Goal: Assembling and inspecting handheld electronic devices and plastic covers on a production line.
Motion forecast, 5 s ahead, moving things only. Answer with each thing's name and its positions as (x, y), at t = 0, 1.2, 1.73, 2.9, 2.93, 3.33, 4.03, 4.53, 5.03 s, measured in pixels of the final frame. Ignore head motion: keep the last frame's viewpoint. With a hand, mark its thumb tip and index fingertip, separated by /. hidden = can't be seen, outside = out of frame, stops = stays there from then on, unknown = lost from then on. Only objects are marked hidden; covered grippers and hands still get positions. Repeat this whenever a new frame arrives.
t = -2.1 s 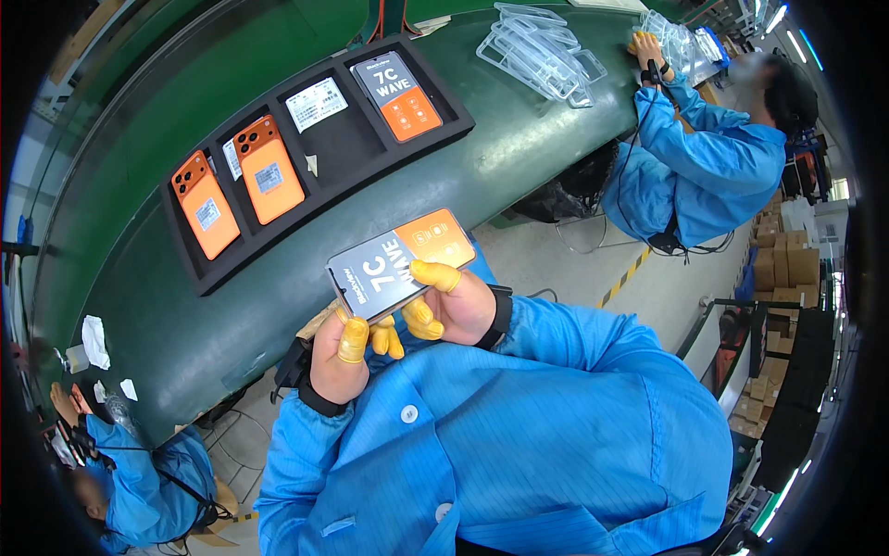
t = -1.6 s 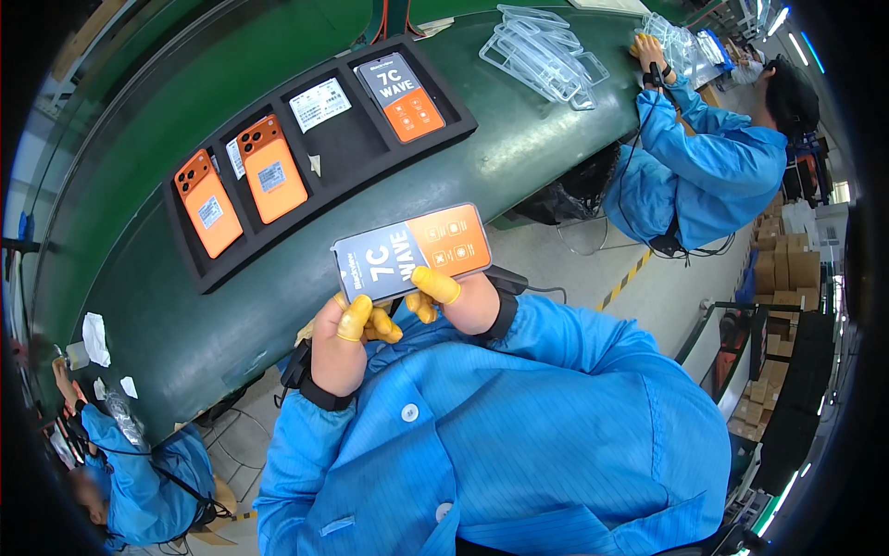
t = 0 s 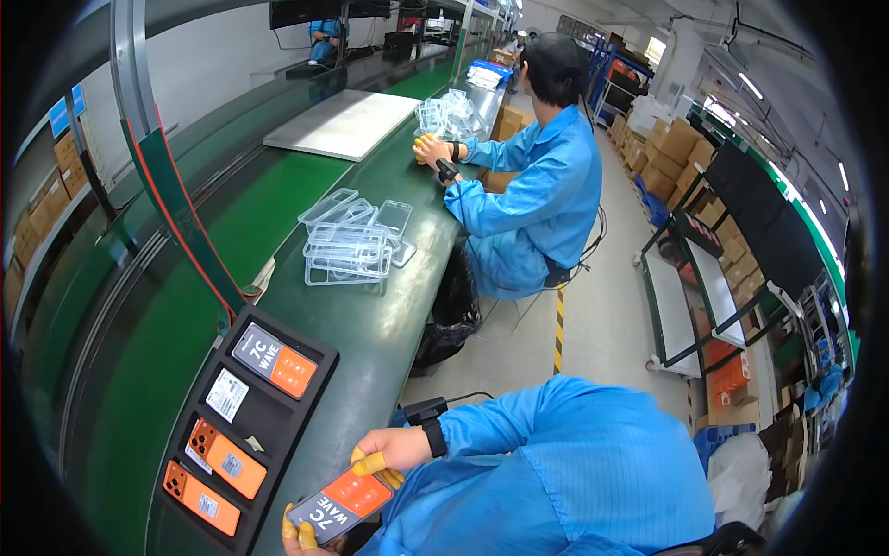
orange smartphone in clear case: (340, 505) (242, 409) stops
clear plastic phone case: hidden hidden hidden (348, 214) (348, 209) (265, 309) (292, 554) (300, 552) (302, 551)
left hand: (306, 522)/(293, 504) (308, 527)/(305, 513) (302, 527)/(300, 513) (302, 524)/(298, 512) (302, 524)/(298, 511) (297, 525)/(295, 511) outside outside outside
right hand: (355, 470)/(364, 479) (281, 425)/(285, 442) (354, 261)/(357, 238) (380, 224)/(378, 217) (383, 218)/(380, 211) (318, 303)/(309, 304) (253, 497)/(257, 485) (237, 483)/(232, 454) (232, 477)/(225, 451)

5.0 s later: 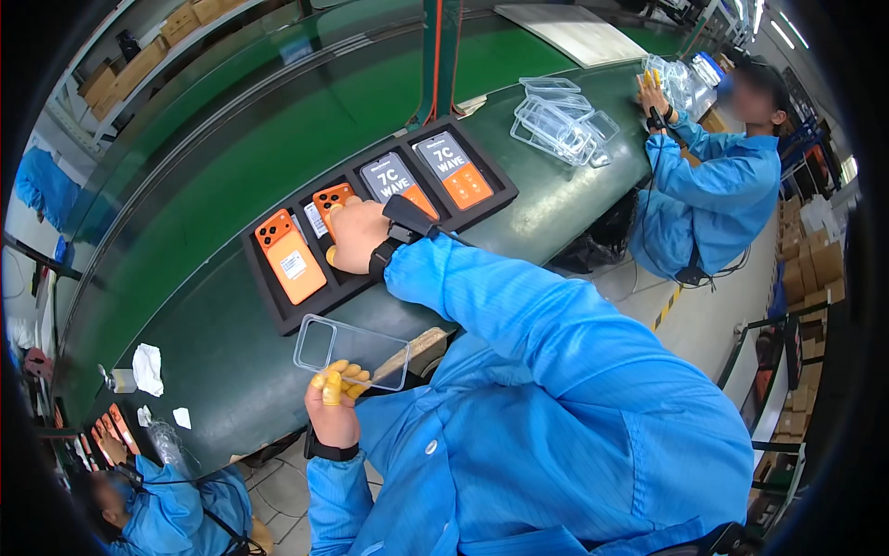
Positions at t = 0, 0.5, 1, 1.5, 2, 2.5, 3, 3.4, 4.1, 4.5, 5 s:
orange smartphone: (338, 217) (367, 207) (399, 338) (409, 343) (415, 343) (417, 347) (422, 352) (418, 356) (418, 356) (421, 358) (413, 352)
clear plastic phone case: (351, 353) (356, 356) (363, 329) (400, 341) (409, 343) (415, 349) (421, 353) (417, 357) (416, 357) (420, 360) (412, 354)
left hand: (329, 374)/(341, 364) (327, 369)/(338, 359) (355, 354)/(348, 332) (390, 371)/(377, 341) (400, 375)/(389, 346) (399, 368)/(394, 348) (400, 370)/(401, 353) (391, 374)/(394, 355) (387, 373)/(390, 351) (385, 373)/(393, 348) (379, 365)/(383, 347)
right hand: (339, 249)/(349, 224) (388, 207)/(384, 189) (439, 329)/(403, 316) (450, 332)/(412, 321) (449, 332)/(416, 326) (453, 342)/(428, 323) (456, 338)/(440, 326) (461, 350)/(451, 336) (471, 344)/(459, 314) (485, 378)/(492, 368) (474, 360)/(473, 361)

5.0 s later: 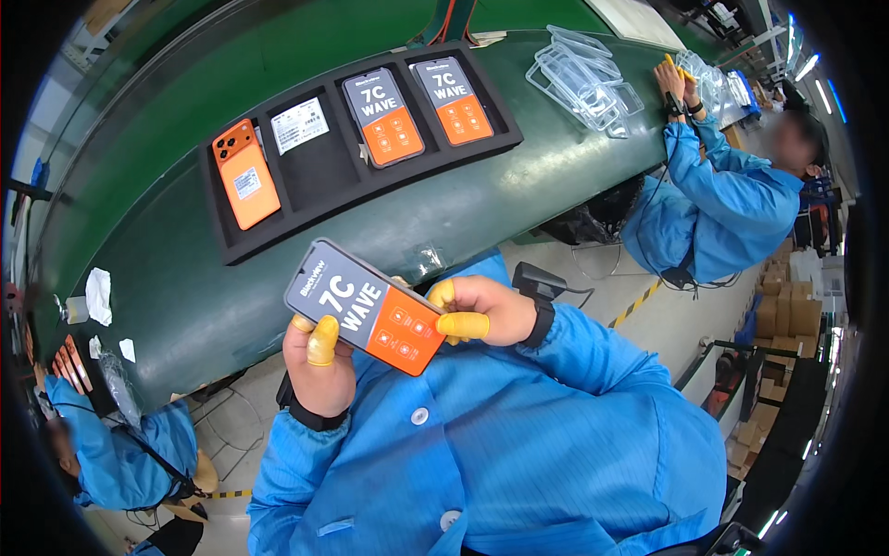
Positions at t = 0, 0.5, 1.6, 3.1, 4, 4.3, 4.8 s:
orange smartphone: (365, 307) (369, 310) (360, 312) (346, 297) (370, 273) (376, 273) (383, 296)
clear plastic phone case: (365, 307) (369, 310) (360, 310) (346, 297) (370, 273) (376, 273) (383, 296)
left hand: (325, 316)/(333, 294) (335, 320)/(354, 284) (370, 330)/(372, 302) (362, 312)/(367, 291) (305, 306)/(336, 291) (314, 297)/(329, 290) (317, 296)/(322, 272)
right hand: (436, 326)/(435, 326) (433, 306)/(436, 325) (422, 309)/(427, 324) (406, 319)/(388, 323) (431, 286)/(438, 312) (436, 289)/(437, 307) (438, 271)/(427, 275)

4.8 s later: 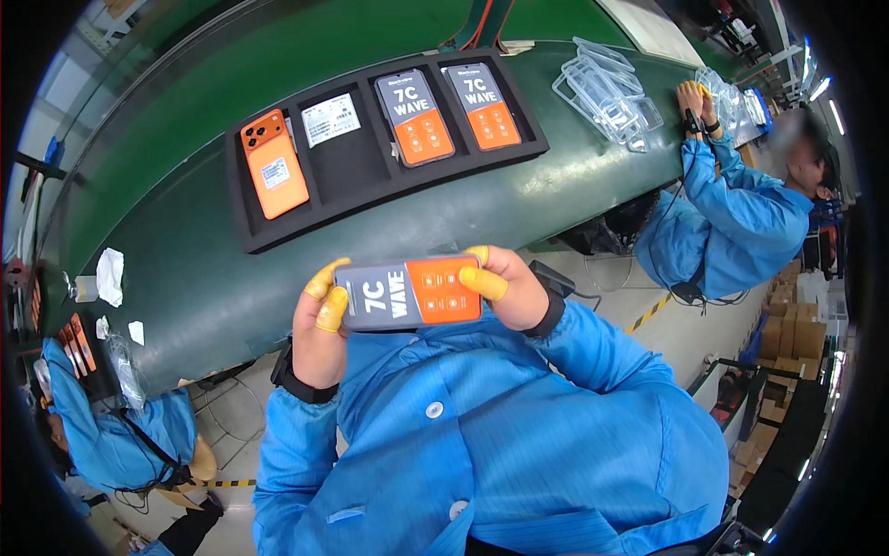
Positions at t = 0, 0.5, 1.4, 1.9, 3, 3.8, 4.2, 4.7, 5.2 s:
orange smartphone: (407, 293) (397, 295) (341, 141) stops
orange smartphone: (274, 164) (274, 164) (274, 164) (279, 160) (296, 149) (275, 152) (296, 251) (347, 343) (350, 347)
clear plastic phone case: (407, 293) (397, 295) (341, 141) stops
clear plastic phone case: hidden hidden hidden hidden hidden (637, 101) (555, 214) (464, 290) (462, 302)
left hand: (341, 289)/(347, 266) (324, 286)/(329, 259) (266, 263)/(266, 247) (292, 158)/(253, 140) (306, 126)/(257, 129) (250, 123)/(250, 114) (250, 220)/(270, 192) (290, 310)/(341, 275) (280, 331)/(347, 282)
right hand: (463, 271)/(451, 275) (452, 269)/(440, 284) (369, 165)/(366, 195) (382, 173)/(362, 199) (617, 139)/(627, 122) (675, 117)/(674, 102) (598, 151)/(581, 157) (455, 222)/(449, 224) (467, 280)/(459, 261)

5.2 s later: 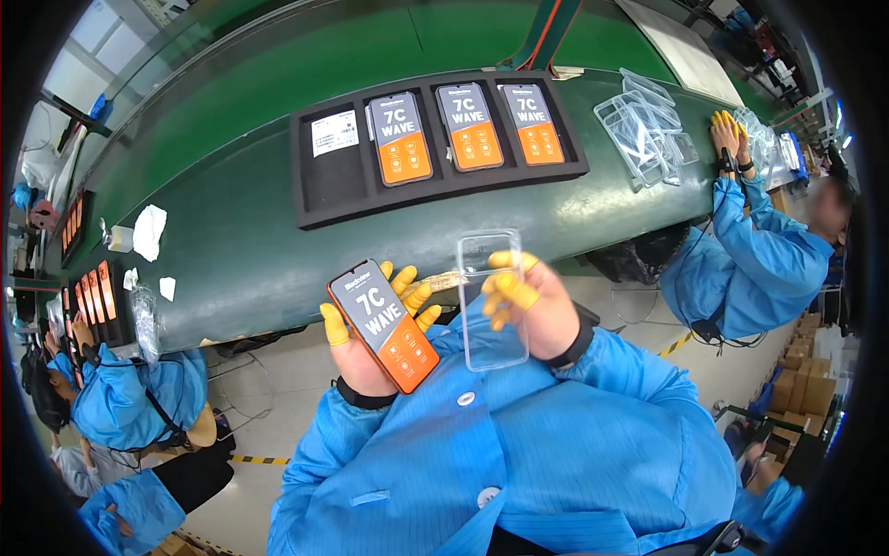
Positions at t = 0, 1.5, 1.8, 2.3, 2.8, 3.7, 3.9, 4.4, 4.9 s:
orange smartphone: (383, 327) (419, 274) (438, 258) (440, 255) (437, 256) (439, 270) stops
clear plastic phone case: (493, 300) (442, 241) (444, 239) (441, 253) (437, 253) (435, 258) (435, 258) (432, 254) (436, 268)
left hand: (319, 302)/(389, 267) (379, 273)/(404, 254) (404, 259)/(431, 246) (369, 270)/(371, 262) (383, 254)/(376, 237) (367, 245)/(390, 243) (366, 248)/(384, 242) (364, 253)/(379, 248) (401, 279)/(399, 250)
right hand: (501, 280)/(494, 263) (470, 285)/(475, 267) (496, 269)/(490, 279) (498, 258)/(496, 272) (491, 261)/(489, 276) (496, 269)/(491, 281) (494, 269)/(490, 281) (490, 268)/(486, 282) (491, 265)/(492, 264)

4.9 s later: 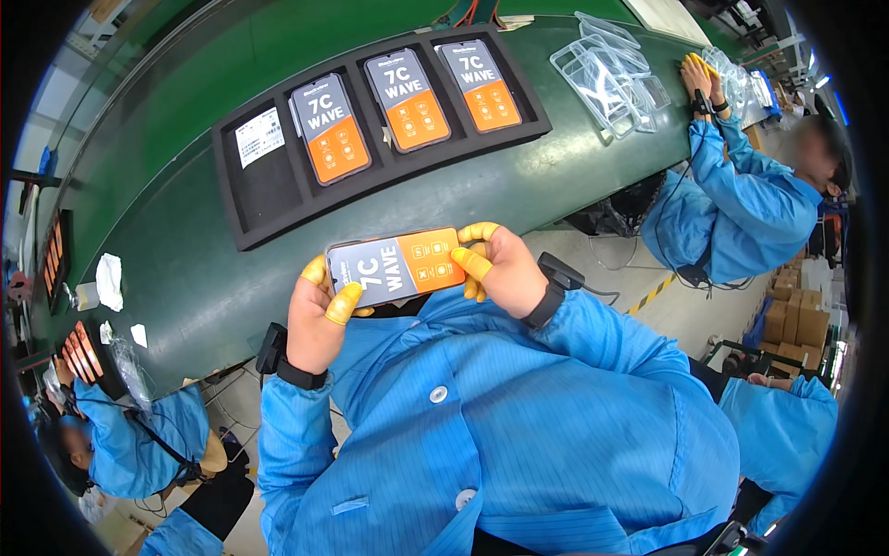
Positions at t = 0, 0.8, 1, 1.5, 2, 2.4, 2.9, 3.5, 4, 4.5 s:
orange smartphone: (396, 268) (404, 280) (409, 283) (424, 277) (427, 271) (398, 276) (385, 274) (389, 275) (403, 269) (408, 253)
clear plastic phone case: (394, 265) (403, 275) (409, 280) (423, 276) (427, 271) (398, 276) (385, 274) (389, 275) (398, 269) (407, 253)
left hand: (358, 287)/(351, 253) (345, 293)/(356, 268) (352, 298)/(361, 271) (387, 315)/(370, 264) (386, 305)/(375, 267) (399, 292)/(422, 270) (391, 293)/(408, 269) (400, 292)/(418, 272) (441, 292)/(435, 268) (356, 292)/(363, 264)
right hand: (455, 251)/(457, 248) (471, 245)/(463, 258) (472, 250)/(470, 269) (491, 239)/(478, 247) (489, 256)/(475, 256) (463, 262)/(449, 261) (449, 276)/(455, 306) (455, 270)/(462, 302) (467, 246)/(437, 250) (481, 247)/(459, 252)

